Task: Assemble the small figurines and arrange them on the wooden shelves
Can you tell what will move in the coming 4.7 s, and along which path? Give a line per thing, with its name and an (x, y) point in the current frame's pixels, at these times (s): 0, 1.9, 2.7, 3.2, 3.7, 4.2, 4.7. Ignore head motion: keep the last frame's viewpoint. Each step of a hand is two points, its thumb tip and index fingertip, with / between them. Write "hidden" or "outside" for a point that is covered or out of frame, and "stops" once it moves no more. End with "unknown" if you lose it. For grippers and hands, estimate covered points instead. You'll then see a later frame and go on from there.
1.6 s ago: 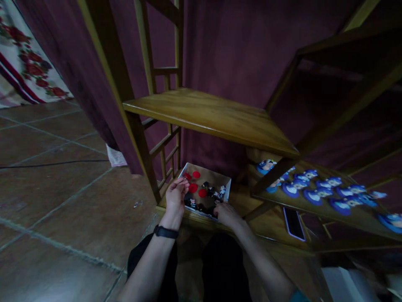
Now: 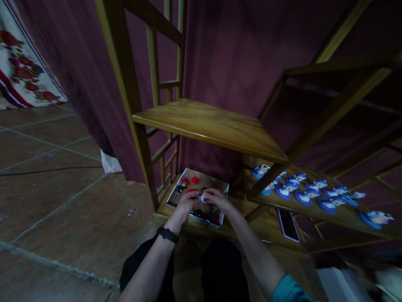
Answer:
blue-haired white figurine: (203, 197) (181, 184) (203, 194) (210, 211) (236, 254) (250, 277) (253, 286)
round red base: hidden (205, 198) (204, 201) (208, 220) (225, 262) (237, 284) (238, 292)
left hand: (204, 199)/(203, 193) (182, 190)/(178, 184) (207, 198)/(204, 192) (212, 217)/(208, 208) (237, 279)/(229, 252) outside/(236, 272) outside/(235, 288)
right hand: (203, 195)/(203, 194) (207, 195)/(206, 193) (205, 198)/(205, 196) (210, 216)/(209, 213) (236, 260)/(231, 250) (253, 282)/(244, 270) (253, 297)/(248, 272)

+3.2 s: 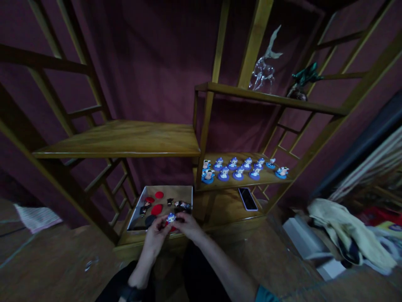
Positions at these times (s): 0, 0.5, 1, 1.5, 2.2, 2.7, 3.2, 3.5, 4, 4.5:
blue-haired white figurine: (171, 218) (194, 243) (202, 255) (205, 260) (207, 264) (205, 268) (200, 264) (191, 265) (195, 272) (196, 267)
round red base: (172, 227) (187, 255) (195, 268) (196, 273) (198, 277) (194, 279) (192, 276) (193, 281) (197, 285) (200, 280)
left hand: (173, 223)/(170, 217) (195, 263)/(189, 245) (201, 286)/(192, 258) (202, 287)/(192, 270) (205, 291)/(197, 275) (202, 294)/(195, 277) (199, 289)/(194, 276) (187, 279)/(183, 271) (192, 283)/(189, 274) (195, 277)/(192, 268)
right hand: (170, 223)/(170, 220) (193, 248)/(190, 242) (204, 257)/(200, 252) (205, 268)/(202, 252) (208, 270)/(203, 255) (206, 275)/(201, 259) (202, 271)/(196, 258) (198, 274)/(191, 253) (202, 278)/(197, 272) (205, 273)/(200, 269)

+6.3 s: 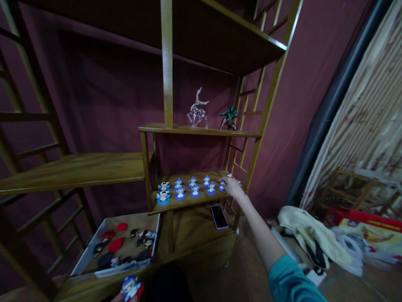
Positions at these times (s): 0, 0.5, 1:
right hand: (224, 184)/(218, 180) (226, 188)/(218, 183) (184, 263)/(178, 242)

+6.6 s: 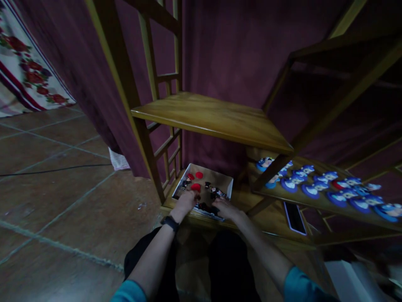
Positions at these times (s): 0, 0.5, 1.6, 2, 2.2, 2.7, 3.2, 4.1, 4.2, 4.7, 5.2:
black and white figurine: hidden hidden (200, 199) (200, 199) (199, 195) (201, 183) (183, 177) (196, 177) (197, 178) (198, 177) (199, 181)
left hand: (197, 201)/(199, 197) (197, 205)/(200, 200) (196, 197)/(198, 194) (193, 194)/(196, 194) (196, 193)/(197, 194) (199, 182)/(198, 180) (184, 179)/(182, 175) (200, 182)/(197, 175) (200, 182)/(198, 175) (199, 181)/(198, 175) (201, 187)/(201, 181)
right hand: (219, 214)/(213, 211) (216, 204)/(213, 200) (220, 201)/(213, 200) (202, 200)/(203, 199) (199, 200)/(202, 195) (203, 187)/(203, 183) (196, 190)/(195, 184) (204, 184)/(202, 184) (204, 183)/(202, 184) (202, 182)/(201, 183) (205, 185)/(202, 185)

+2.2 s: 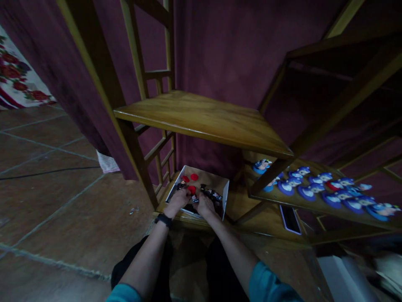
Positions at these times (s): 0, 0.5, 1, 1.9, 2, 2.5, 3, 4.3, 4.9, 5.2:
black and white figurine: (195, 199) (196, 188) (177, 181) (191, 182) (192, 183) (193, 182) (194, 186) (227, 272) (239, 296) (226, 294)
round red base: (192, 190) (191, 190) (190, 190) (196, 188) (196, 189) (195, 189) (197, 193) (210, 247) (215, 259) (214, 260)
left hand: (191, 197)/(193, 198) (194, 185)/(193, 183) (178, 182)/(176, 179) (195, 186)/(192, 179) (195, 186)/(193, 179) (195, 185)/(193, 178) (196, 192)/(197, 185) (216, 256)/(216, 245) (221, 268)/(222, 264) (210, 264)/(213, 262)
right hand: (195, 204)/(197, 198) (199, 190)/(199, 186) (191, 193)/(190, 187) (200, 187)/(197, 188) (199, 187)/(197, 188) (198, 186)/(196, 187) (200, 189)/(197, 189) (219, 246)/(214, 238) (225, 258)/(221, 252) (227, 262)/(222, 242)

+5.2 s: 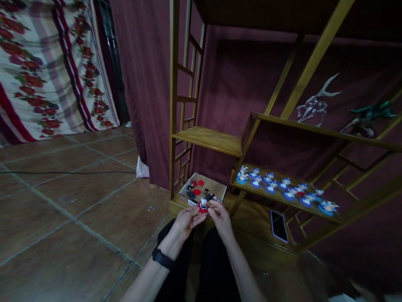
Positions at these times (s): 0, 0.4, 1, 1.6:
right hand: (209, 210)/(209, 202) (207, 212)/(205, 211) (210, 210)/(209, 201) (205, 217)/(204, 203)

